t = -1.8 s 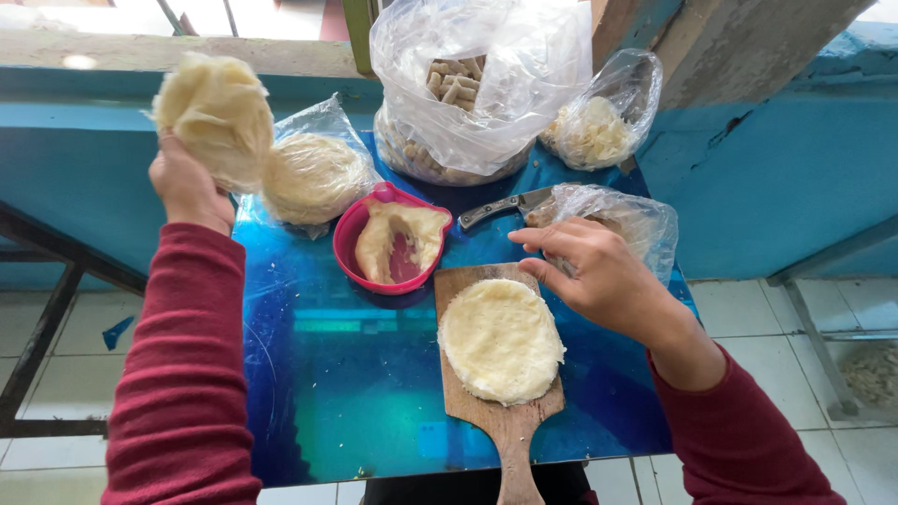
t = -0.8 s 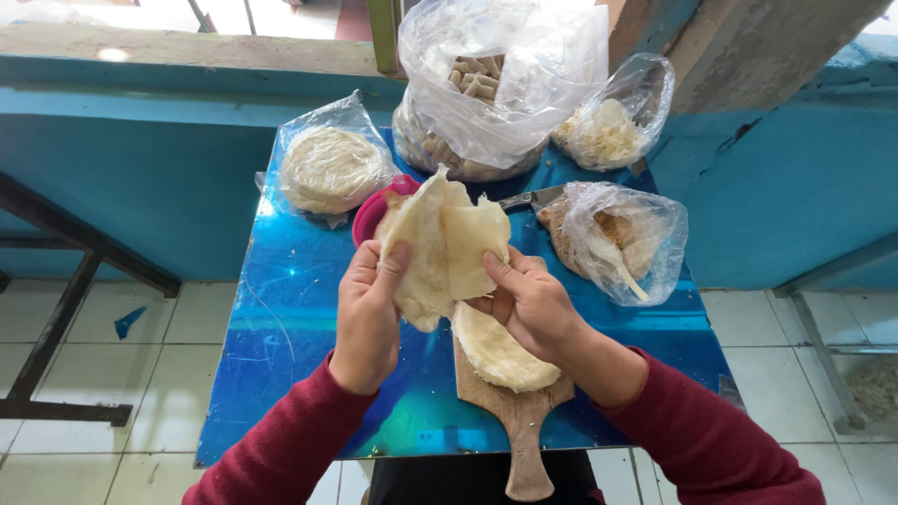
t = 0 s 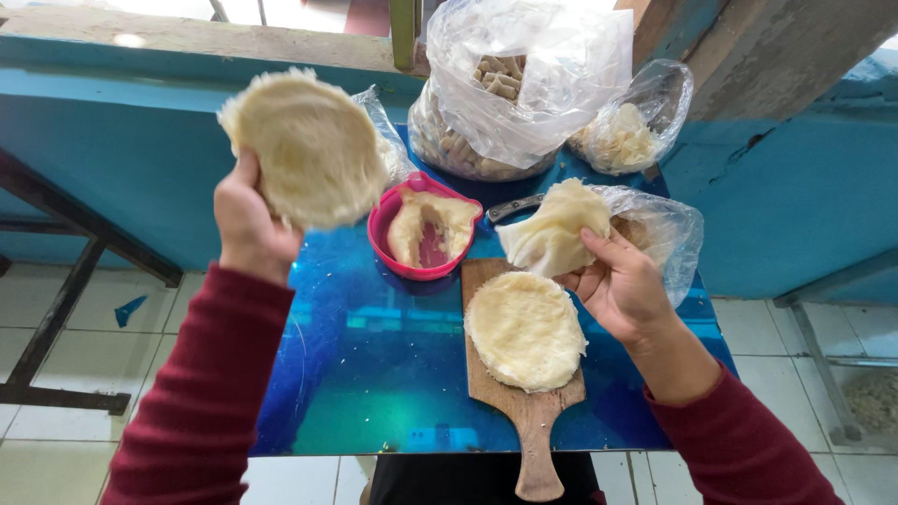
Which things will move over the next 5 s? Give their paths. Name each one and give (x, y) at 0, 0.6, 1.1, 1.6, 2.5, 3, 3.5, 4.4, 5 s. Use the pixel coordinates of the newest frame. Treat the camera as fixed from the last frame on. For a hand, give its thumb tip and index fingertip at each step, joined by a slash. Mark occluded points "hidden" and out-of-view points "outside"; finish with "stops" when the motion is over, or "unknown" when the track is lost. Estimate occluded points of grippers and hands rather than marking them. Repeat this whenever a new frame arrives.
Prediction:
stack of round pastry wrappers: (305, 147) (338, 164) stops
thin round pastry wrapper: (556, 230) (533, 380) (528, 335) (556, 337) (532, 394) (566, 389) (566, 391) (515, 334) (507, 330)
left hand: (243, 139)/(281, 113) (476, 249)/(550, 296) (509, 304)/(540, 302) (520, 321)/(541, 320) (544, 364)/(563, 375) (534, 389)/(528, 380) (545, 398)/(529, 377) (476, 304)/(470, 298) (492, 281)/(504, 253)
right hand: (590, 228)/(565, 206) (532, 338)/(503, 305) (541, 311)/(552, 312) (584, 286)/(578, 287) (587, 351)/(569, 297) (575, 377)/(583, 370) (585, 385)/(571, 363) (521, 283)/(516, 269) (500, 326)/(483, 307)

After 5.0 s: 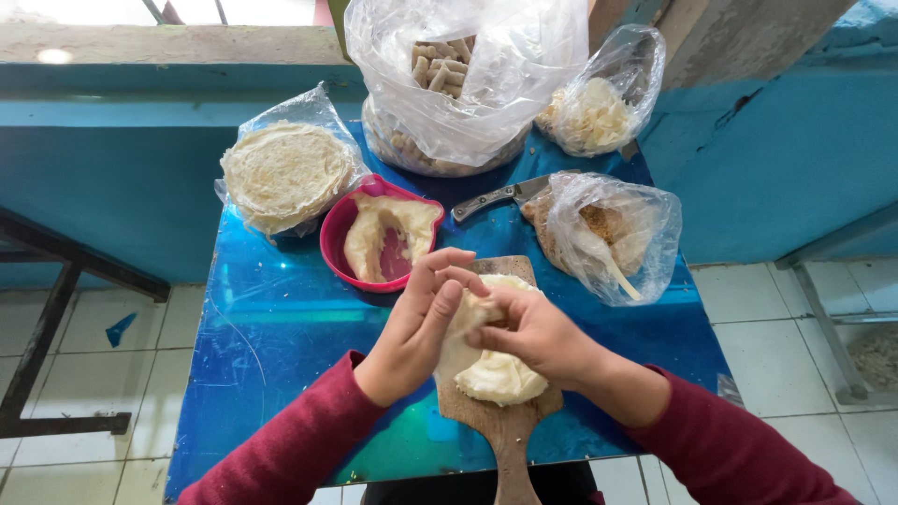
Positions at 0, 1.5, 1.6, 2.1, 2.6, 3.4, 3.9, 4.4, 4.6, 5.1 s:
stack of round pastry wrappers: (286, 174) (286, 174) (286, 174) (286, 174) (286, 174) (286, 174) (286, 174) (289, 167) (288, 164) (245, 112)
thin round pastry wrapper: (480, 337) (504, 340) (504, 339) (498, 337) stops
left hand: (457, 289)/(469, 255) (478, 340)/(470, 320) (477, 340)/(469, 316) (482, 366)/(468, 336) (487, 364)/(478, 361) (496, 337)/(487, 337) (509, 382)/(500, 374) (331, 187)/(314, 163) (317, 200)/(318, 176) (182, 90)/(202, 81)
right hand: (474, 332)/(457, 311) (524, 302)/(521, 296) (524, 299)/(519, 292) (522, 365)/(527, 338) (525, 353)/(532, 351) (527, 369)/(532, 361) outside/(823, 3) (502, 313)/(508, 298) (485, 294)/(490, 283) (485, 293)/(486, 280)

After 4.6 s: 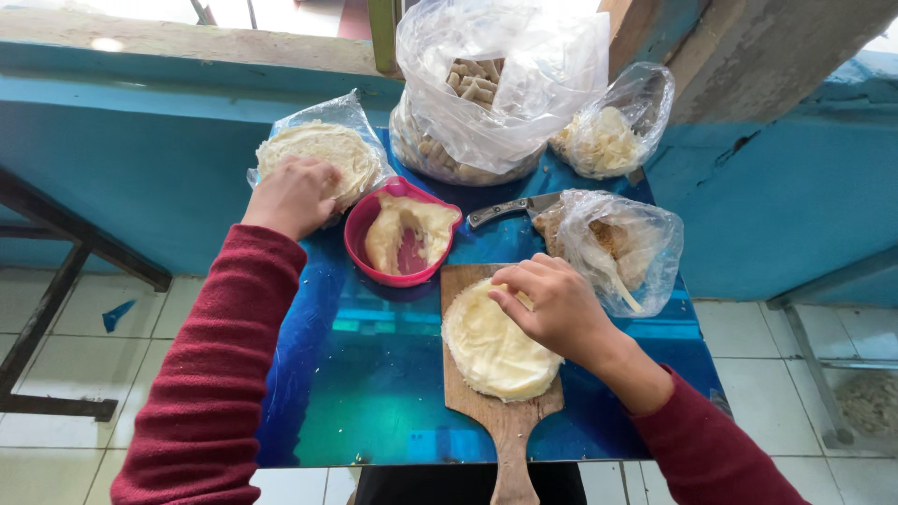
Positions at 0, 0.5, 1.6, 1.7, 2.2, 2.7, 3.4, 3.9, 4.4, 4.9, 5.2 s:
stack of round pastry wrappers: (316, 161) (288, 108) (483, 302) (482, 301) (505, 336) (494, 341) (494, 343) (397, 238) (314, 173) stops
thin round pastry wrapper: hidden hidden hidden hidden hidden hidden (529, 290) (602, 247) (561, 269) (508, 342) (511, 344)
left hand: (338, 198)/(341, 177) (233, 83)/(251, 77) (462, 304)/(486, 270) (461, 318)/(498, 279) (496, 373)/(518, 296) (476, 320)/(501, 305) (476, 323)/(494, 295) (347, 225)/(371, 187) (269, 161)/(182, 154) (468, 274)/(533, 293) (489, 313)/(531, 309)
right hand: (494, 297)/(498, 288) (494, 295)/(496, 283) (511, 332)/(516, 272) (515, 322)/(509, 272) (539, 283)/(526, 265) (504, 350)/(493, 292) (535, 290)/(539, 268) (610, 230)/(597, 212) (586, 245)/(559, 239) (556, 395)/(557, 288) (562, 333)/(541, 327)

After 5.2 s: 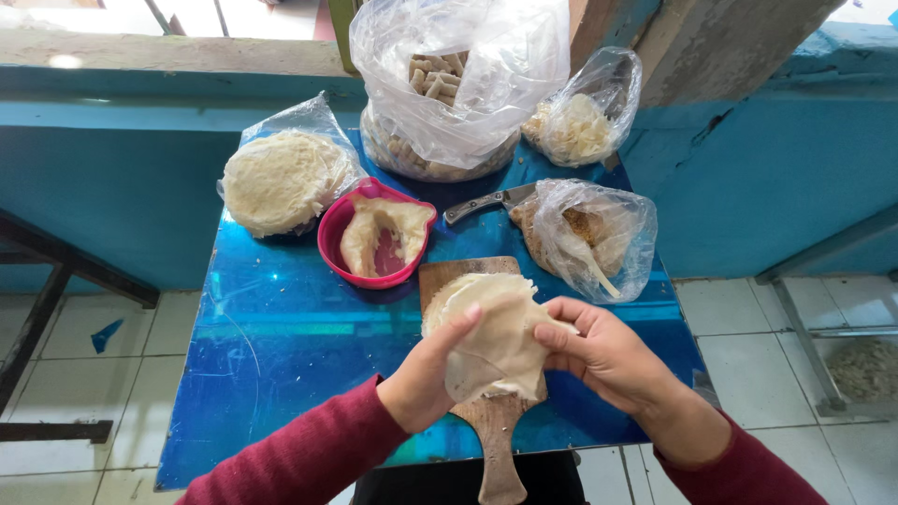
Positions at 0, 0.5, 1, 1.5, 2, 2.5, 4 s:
thin round pastry wrapper: (495, 338) (486, 331) (483, 325) (481, 324) (475, 322) (468, 332) (468, 332)
left hand: (469, 309)/(513, 303) (465, 325)/(473, 285) (454, 344)/(452, 292) (445, 346)/(452, 311) (499, 392)/(489, 334) (506, 413)/(501, 339) (331, 188)/(298, 144)
right hand: (545, 324)/(525, 320) (507, 307)/(506, 258) (514, 323)/(504, 251) (512, 323)/(496, 255) (509, 309)/(500, 262) (516, 291)/(517, 268) (527, 298)/(535, 277)

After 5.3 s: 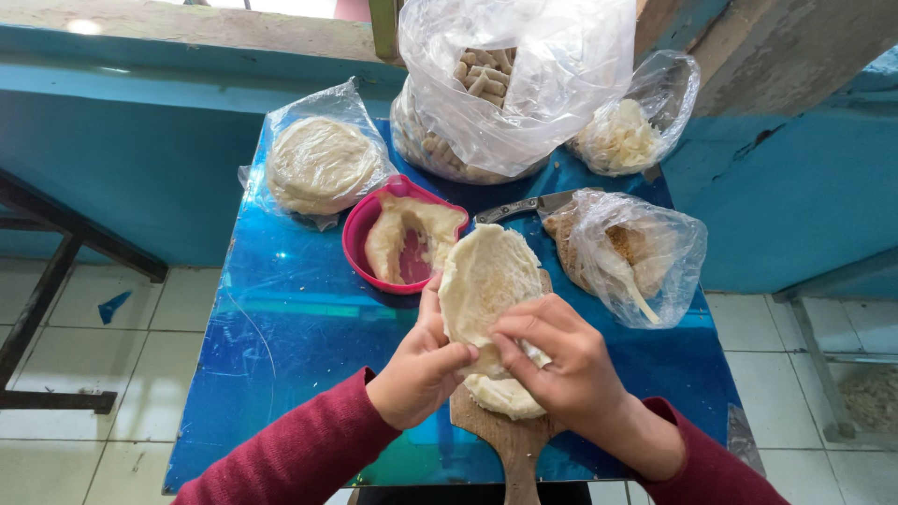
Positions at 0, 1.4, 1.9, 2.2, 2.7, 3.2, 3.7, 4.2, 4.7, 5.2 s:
stack of round pastry wrappers: (491, 292) (493, 303) (494, 307) (494, 310) (486, 321) (488, 333) (509, 430) (497, 468) (468, 469) (453, 438)
left hand: (473, 351)/(447, 265) (478, 376)/(450, 264) (481, 344)/(479, 273) (480, 346)/(479, 275) (474, 325)/(481, 299) (475, 347)/(482, 290) (490, 429)/(503, 382) (469, 475)/(482, 420) (452, 461)/(449, 407) (432, 448)/(429, 407)
right hand: (497, 346)/(496, 331) (491, 355)/(490, 337) (495, 339)/(499, 326) (504, 316)/(510, 298) (483, 324)/(484, 309) (502, 328)/(511, 319) (505, 435)/(519, 399) (523, 422)/(533, 417) (454, 459)/(471, 420) (479, 425)/(489, 416)

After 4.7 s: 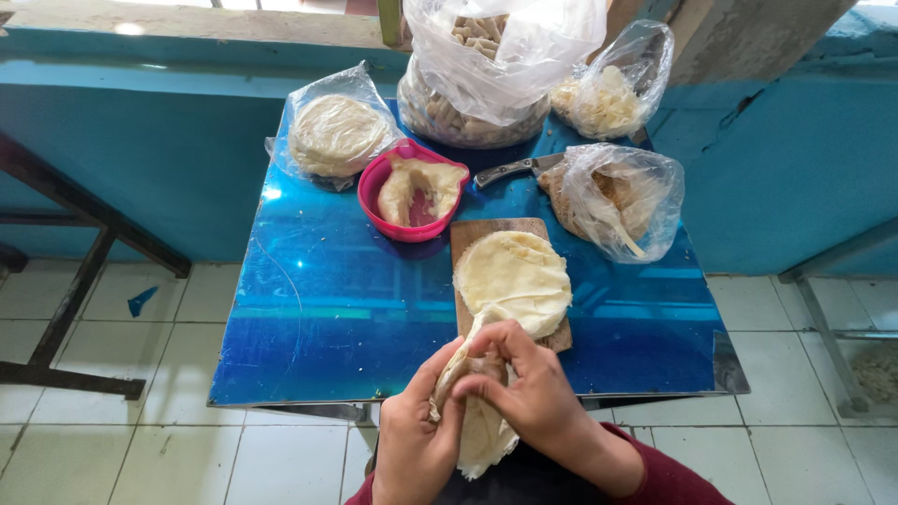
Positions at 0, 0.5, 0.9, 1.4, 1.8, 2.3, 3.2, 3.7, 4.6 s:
stack of round pastry wrappers: (474, 390) (461, 369) (476, 335) (509, 337) (512, 355) (470, 331) (495, 335) (497, 343) (513, 394)
left hand: (460, 385)/(456, 337) (442, 376)/(438, 342) (524, 425)/(534, 397) (440, 358)/(487, 329) (387, 352)/(483, 325) (408, 338)/(466, 314) (472, 393)/(505, 358) (467, 412)/(484, 359) (485, 397)/(501, 390)
right hand: (462, 381)/(476, 348) (484, 356)/(493, 352) (525, 347)/(514, 303) (560, 320)/(553, 289) (565, 312)/(559, 291) (548, 373)/(570, 353) (496, 396)/(505, 374) (501, 403)/(500, 383) (521, 389)/(516, 357)

